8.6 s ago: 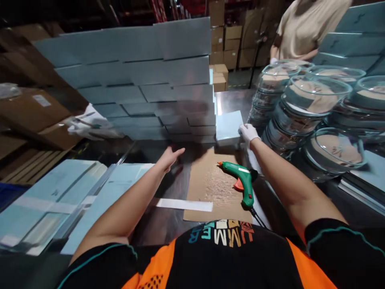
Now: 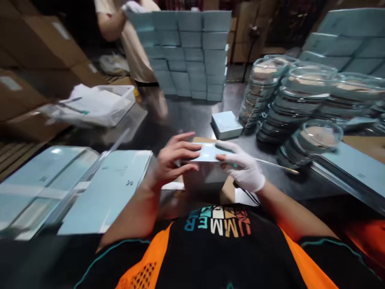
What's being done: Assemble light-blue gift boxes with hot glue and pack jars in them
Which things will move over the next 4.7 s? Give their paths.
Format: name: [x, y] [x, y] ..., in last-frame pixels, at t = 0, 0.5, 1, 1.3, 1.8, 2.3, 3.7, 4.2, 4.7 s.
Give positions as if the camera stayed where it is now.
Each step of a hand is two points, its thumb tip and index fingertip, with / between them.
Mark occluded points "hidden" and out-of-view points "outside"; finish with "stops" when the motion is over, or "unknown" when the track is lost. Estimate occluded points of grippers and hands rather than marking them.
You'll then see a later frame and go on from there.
green hot glue gun: [243, 165] [252, 165] [252, 165] [252, 165] hidden hidden [211, 161] [236, 148] [230, 180]
light-blue gift box: [206, 161] [202, 140] [200, 125] [212, 146] [220, 164] [206, 168] [197, 165] [198, 167] [202, 169]
clear glass lidded jar: [321, 137] [320, 138] [338, 117] [289, 131] hidden hidden hidden hidden hidden
right hand: [218, 168]/[210, 157] [312, 144]/[322, 133] [343, 120]/[340, 125] [320, 123]/[309, 121] [234, 178]/[250, 147] unknown

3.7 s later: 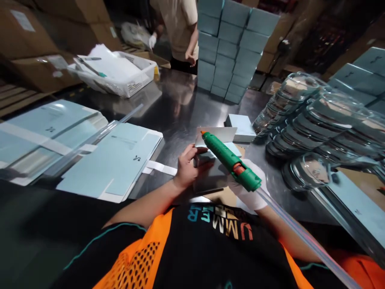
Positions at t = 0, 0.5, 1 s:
green hot glue gun: [230, 161] [253, 155] [244, 184]
right hand: [225, 174]/[227, 167] [248, 161]/[240, 166] [235, 151]/[232, 143]

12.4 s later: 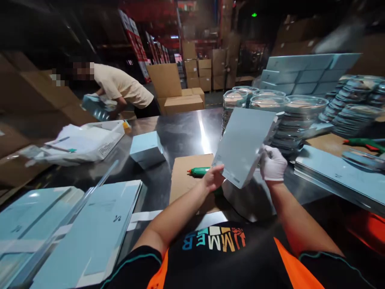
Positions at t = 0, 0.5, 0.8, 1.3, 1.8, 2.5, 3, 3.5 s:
green hot glue gun: [200, 172] [200, 172] [203, 172] [206, 172] [209, 172] hidden hidden [216, 176]
light-blue gift box: [244, 146] [194, 173] [193, 177] [190, 185] [176, 185] [181, 185] [182, 185] [178, 186]
left hand: [227, 164]/[230, 162] [192, 193]/[178, 173] unknown
right hand: [262, 145]/[262, 145] [240, 154]/[239, 152] [217, 175]/[214, 149] [197, 180]/[198, 172] [208, 181]/[215, 181] unknown

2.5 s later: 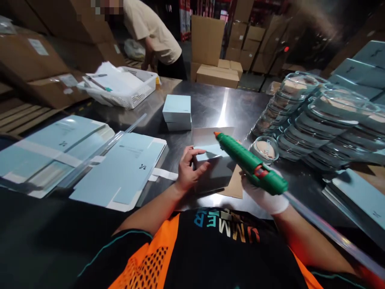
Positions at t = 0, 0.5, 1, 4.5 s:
green hot glue gun: hidden hidden [245, 166] [267, 176]
light-blue gift box: [214, 163] [214, 163] [212, 162] [235, 123]
flat light-blue box blank: [122, 169] [122, 169] [122, 169] [190, 153]
left hand: [210, 162]/[203, 153] [210, 164]/[203, 154] [201, 157]/[197, 149] unknown

